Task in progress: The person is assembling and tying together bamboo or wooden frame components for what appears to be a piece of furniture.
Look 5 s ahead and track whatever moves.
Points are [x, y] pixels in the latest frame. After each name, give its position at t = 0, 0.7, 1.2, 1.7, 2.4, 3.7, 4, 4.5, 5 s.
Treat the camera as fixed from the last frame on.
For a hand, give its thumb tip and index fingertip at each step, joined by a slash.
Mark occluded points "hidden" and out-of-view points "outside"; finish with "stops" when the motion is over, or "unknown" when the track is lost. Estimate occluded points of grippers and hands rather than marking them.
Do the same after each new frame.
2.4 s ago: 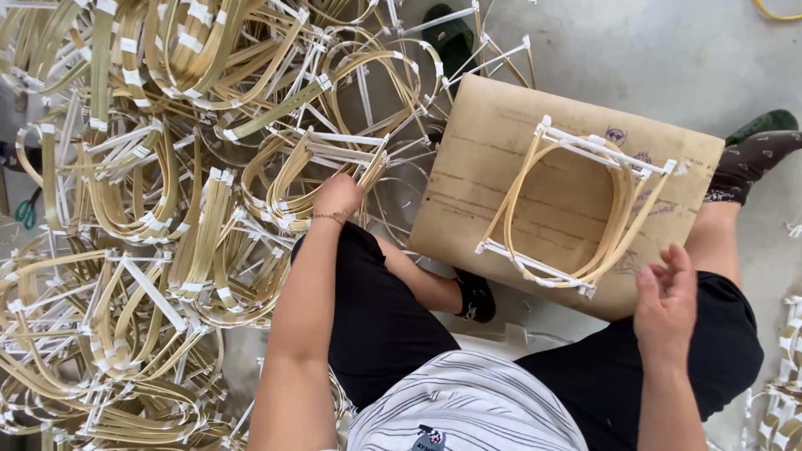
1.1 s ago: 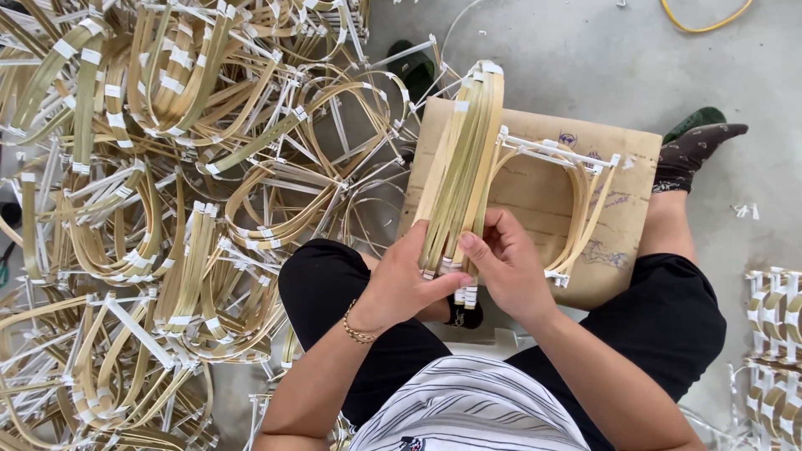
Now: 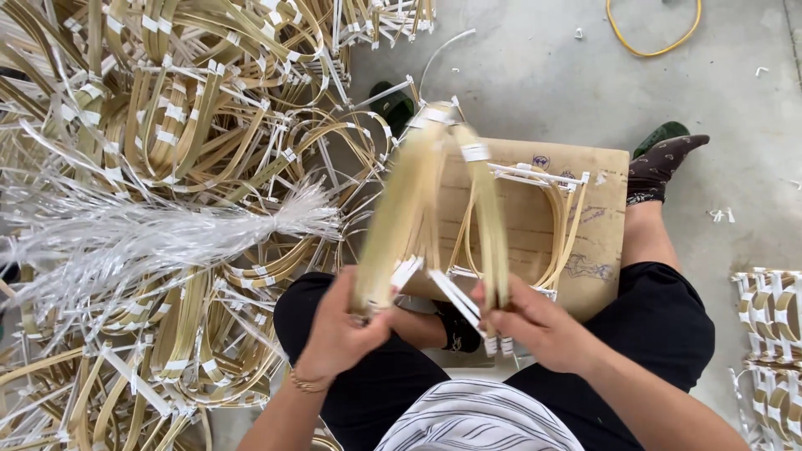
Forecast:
U-shaped bamboo frame with white crossbar: [484, 232] [500, 234] [533, 254] [528, 232] [513, 229] [513, 229] [513, 229] hidden hidden
U-shaped bamboo frame with white crossbar: [401, 213] [344, 187] [366, 165] [366, 165] [347, 177] [514, 306] [543, 278] [526, 221] [536, 229]
left hand: [396, 315]/[390, 278] [434, 257]/[441, 239] [465, 265]/[446, 237] [466, 248]/[459, 217] [365, 222]/[361, 214] [375, 293]/[404, 333] [443, 237]/[467, 253] [463, 216]/[460, 185] [477, 216]/[465, 189]
right hand: [489, 320]/[473, 300] [543, 279]/[553, 251] [585, 298]/[595, 269] [566, 271]/[580, 246] [602, 264]/[619, 235] [598, 324]/[561, 326] [619, 297]/[592, 275] [567, 241]/[595, 208] [573, 243]/[596, 213]

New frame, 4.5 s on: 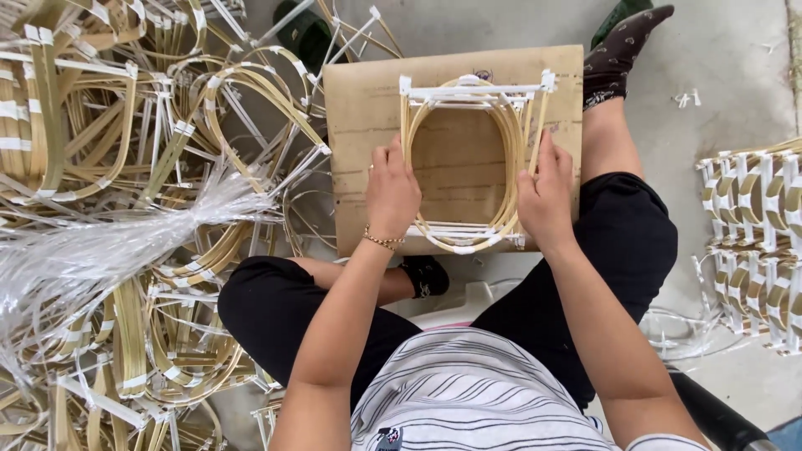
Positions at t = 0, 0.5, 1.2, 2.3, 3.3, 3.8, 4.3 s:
U-shaped bamboo frame with white crossbar: [263, 129] [263, 129] [202, 167] [469, 161] [470, 166] [470, 166] hidden
U-shaped bamboo frame with white crossbar: hidden hidden hidden hidden [213, 171] [379, 241] [480, 148]
left hand: [408, 168]/[397, 134] [423, 165]/[404, 137] [204, 234]/[225, 226] [407, 199]/[395, 167] [235, 145]/[222, 136] [339, 228]/[229, 179] [414, 179]/[393, 141]
right hand: [525, 172]/[551, 128] [533, 173]/[553, 134] [486, 219]/[484, 177] [522, 171]/[533, 136] [527, 185]/[538, 147] [448, 253]/[440, 215] [528, 181]/[556, 137]

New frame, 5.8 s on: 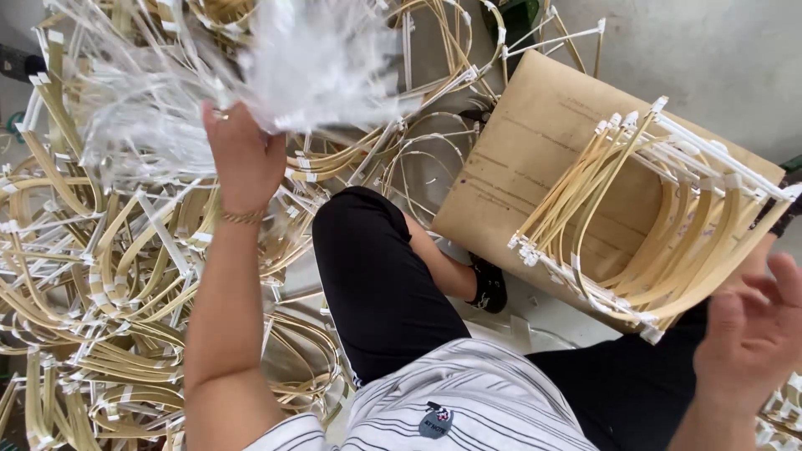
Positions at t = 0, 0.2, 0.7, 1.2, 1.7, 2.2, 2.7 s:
bundle of white plastic ties: [238, 100] [553, 211] hidden hidden hidden hidden hidden
bunch of U-shaped bamboo frames: hidden [318, 129] [331, 124] [308, 131] [357, 139] [465, 133] [672, 226]
left hand: [287, 133]/[283, 117] [503, 278]/[500, 260] [345, 142]/[337, 138] [332, 134]/[299, 119] [409, 206]/[376, 172] [462, 204]/[452, 168] [530, 224]/[526, 161]
right hand: [717, 294]/[774, 260] [549, 325]/[620, 223] unknown

